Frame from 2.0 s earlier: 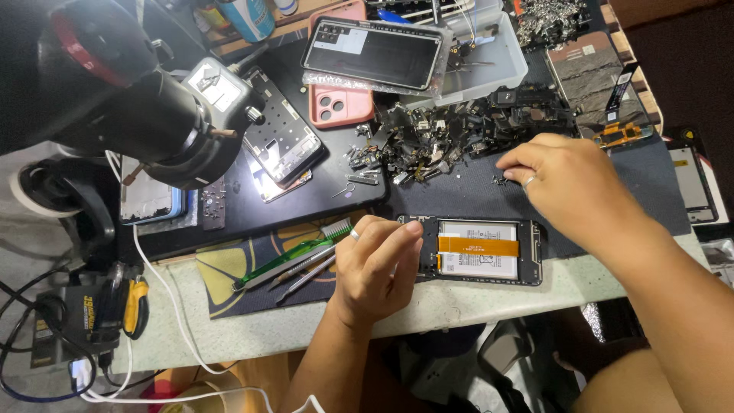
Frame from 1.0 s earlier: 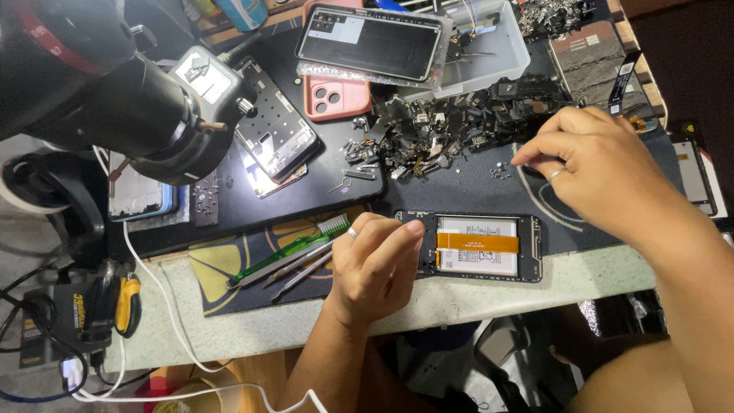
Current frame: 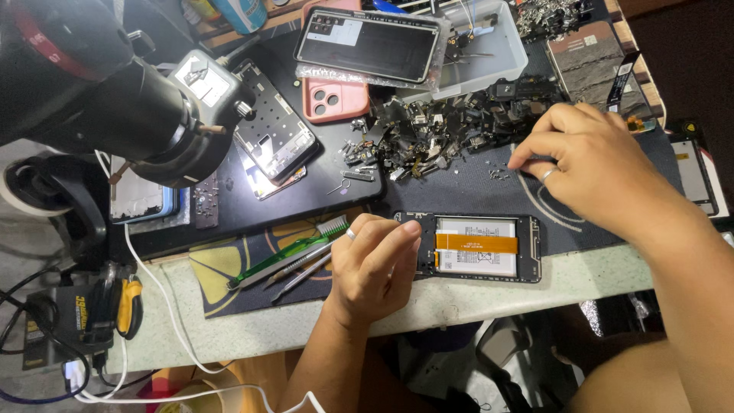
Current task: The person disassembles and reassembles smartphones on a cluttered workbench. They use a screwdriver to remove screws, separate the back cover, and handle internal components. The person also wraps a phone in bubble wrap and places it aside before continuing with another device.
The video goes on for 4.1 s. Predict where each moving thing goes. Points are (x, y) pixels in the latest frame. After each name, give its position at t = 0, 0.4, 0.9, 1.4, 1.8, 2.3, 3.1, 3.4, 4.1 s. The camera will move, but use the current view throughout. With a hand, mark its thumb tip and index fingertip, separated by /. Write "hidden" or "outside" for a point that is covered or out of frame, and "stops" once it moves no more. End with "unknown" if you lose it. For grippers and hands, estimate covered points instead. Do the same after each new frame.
precision screwdriver with red cap: hidden hidden hidden hidden hidden (376, 239) (468, 243) stops
left hand: (414, 232)/(412, 220) (413, 230)/(411, 220) (412, 231)/(410, 221) (413, 233)/(411, 220) (410, 232)/(409, 220) (396, 228)/(362, 221) (479, 260)/(469, 265) (480, 261)/(468, 263) (483, 252)/(465, 261)
right hand: (524, 172)/(516, 168) (518, 167)/(514, 157) (505, 172)/(510, 164) (514, 172)/(514, 162) (508, 182)/(512, 176) (514, 170)/(517, 164) (519, 180)/(507, 183) stops

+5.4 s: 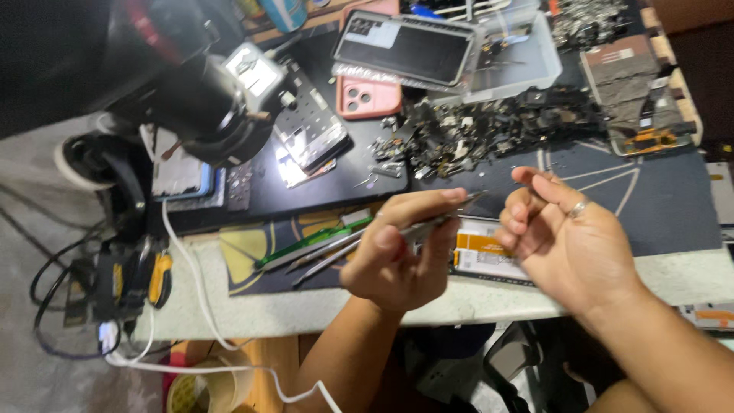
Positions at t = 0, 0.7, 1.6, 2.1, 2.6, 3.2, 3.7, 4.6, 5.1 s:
precision screwdriver with red cap: (431, 219) (374, 273) (385, 268) (390, 263) (413, 259) (407, 261) (407, 257) stops
left hand: (447, 224)/(385, 223) (387, 272)/(352, 256) (395, 265)/(373, 255) (404, 259)/(384, 250) (420, 262)/(407, 252) (407, 261)/(400, 253) (406, 252)/(402, 240) (411, 250)/(401, 239) (412, 256)/(401, 243)
right hand: (541, 180)/(522, 181) (441, 278)/(430, 250) (438, 276)/(429, 249) (437, 275)/(428, 249) (448, 272)/(420, 254) (435, 274)/(420, 249) stops

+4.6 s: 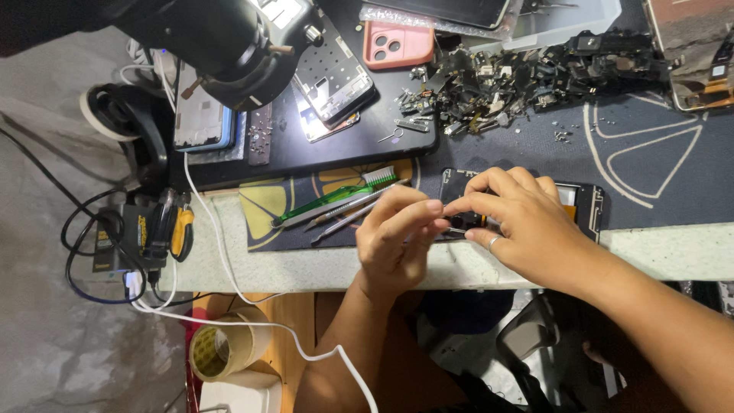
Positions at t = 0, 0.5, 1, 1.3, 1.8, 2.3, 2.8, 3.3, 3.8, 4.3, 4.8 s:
precision screwdriver with red cap: (437, 218) (439, 215) (436, 212) (436, 215) (437, 216) (440, 223) (433, 227) (386, 199) (407, 91) (415, 100) (422, 104)
left hand: (444, 212)/(434, 197) (444, 218)/(434, 202) (441, 210)/(431, 193) (448, 217)/(427, 200) (440, 214)/(434, 194) (441, 224)/(433, 208) (434, 224)/(430, 225) (403, 202)/(348, 184) (435, 92)/(383, 61) (440, 104)/(396, 67) (447, 104)/(406, 67)
right hand: (469, 242)/(452, 214) (467, 241)/(449, 213) (469, 239)/(452, 213) (468, 239)/(451, 213) (471, 241)/(453, 213) (466, 244)/(452, 213) (480, 240)/(449, 219) (477, 246)/(441, 224) (668, 108)/(670, 100) (602, 138)/(580, 130) (600, 140)/(579, 134)

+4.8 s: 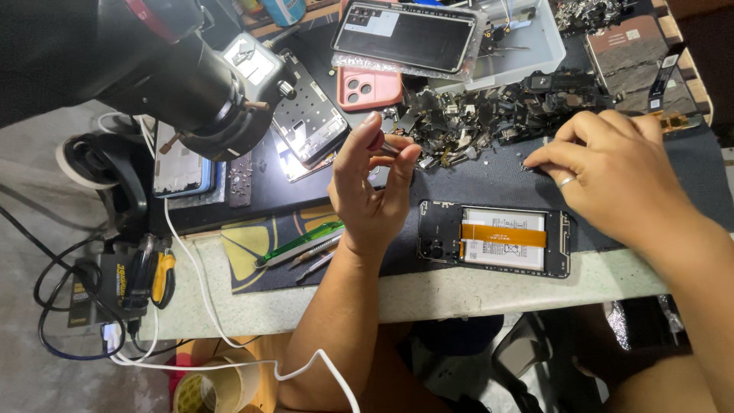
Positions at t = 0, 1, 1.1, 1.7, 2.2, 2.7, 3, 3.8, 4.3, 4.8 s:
precision screwdriver with red cap: (391, 150) (398, 151) (397, 151) (401, 152) (403, 153) (410, 184) (430, 187) (447, 181) (441, 177) (456, 181)
left hand: (414, 149)/(373, 120) (421, 152)/(382, 122) (422, 153)/(381, 122) (423, 153)/(385, 122) (426, 153)/(390, 121) (424, 188)/(362, 185) (451, 189)/(393, 187) (472, 191)/(422, 179) (460, 184)/(405, 171) (459, 196)/(459, 148)
right hand: (556, 170)/(537, 166) (551, 170)/(546, 161) (552, 171)/(548, 161) (535, 171)/(534, 162) (539, 162)/(536, 157) (508, 159)/(500, 167) (498, 167)/(489, 174) (495, 164)/(488, 173) (499, 163)/(480, 167) (489, 263)/(484, 226)

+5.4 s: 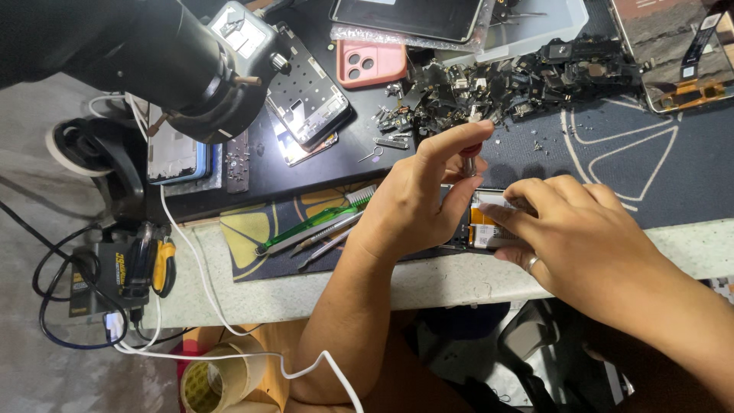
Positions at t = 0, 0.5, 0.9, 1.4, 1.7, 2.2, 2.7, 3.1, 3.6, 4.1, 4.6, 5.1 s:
precision screwdriver with red cap: (469, 164) (471, 166) (473, 158) (451, 145) (448, 145) (441, 145) (438, 146) (439, 144) (448, 150) (475, 162) (477, 165) (481, 170)
tiny screw: hidden hidden hidden (488, 192) (486, 185) (497, 161) (495, 162) (493, 163) (489, 173) hidden hidden hidden
left hand: (480, 175)/(465, 136) (479, 176)/(485, 126) (482, 176)/(477, 120) (473, 167)/(430, 94) (472, 164)/(426, 101) (470, 159)/(405, 114) (466, 158)/(400, 112) (466, 157)/(399, 109) (474, 163)/(429, 112) (482, 172)/(487, 125) (482, 179)/(495, 126) (497, 182)/(503, 135)
right hand: (503, 259)/(493, 214) (507, 257)/(493, 213) (503, 236)/(509, 209) (495, 200)/(486, 188) (496, 193)/(489, 189) (510, 169)/(498, 161) (513, 167)/(500, 163) (509, 171)/(497, 167) (514, 183)/(497, 164) (499, 209)/(485, 174) (499, 207)/(488, 182) (496, 211)/(489, 188)

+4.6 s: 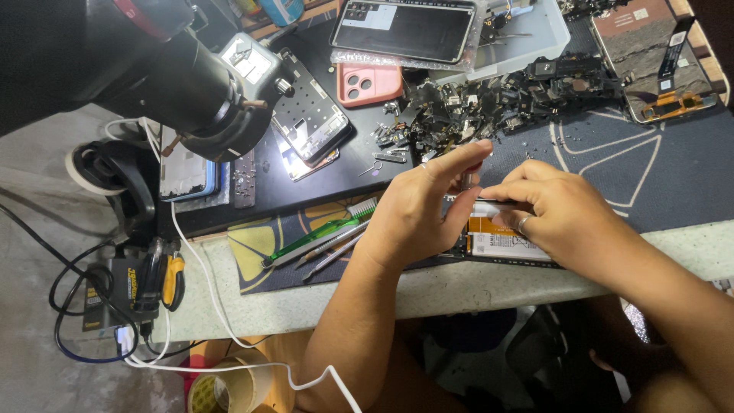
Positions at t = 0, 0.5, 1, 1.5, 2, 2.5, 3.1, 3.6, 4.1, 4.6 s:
left hand: (474, 190)/(482, 140) (487, 193)/(488, 149) (479, 178)/(488, 146) (478, 185)/(482, 152) (478, 183)/(489, 161) (484, 188)/(491, 153) (483, 196)/(494, 161) (477, 186)/(490, 153) (477, 187)/(488, 164) (481, 194)/(493, 175)

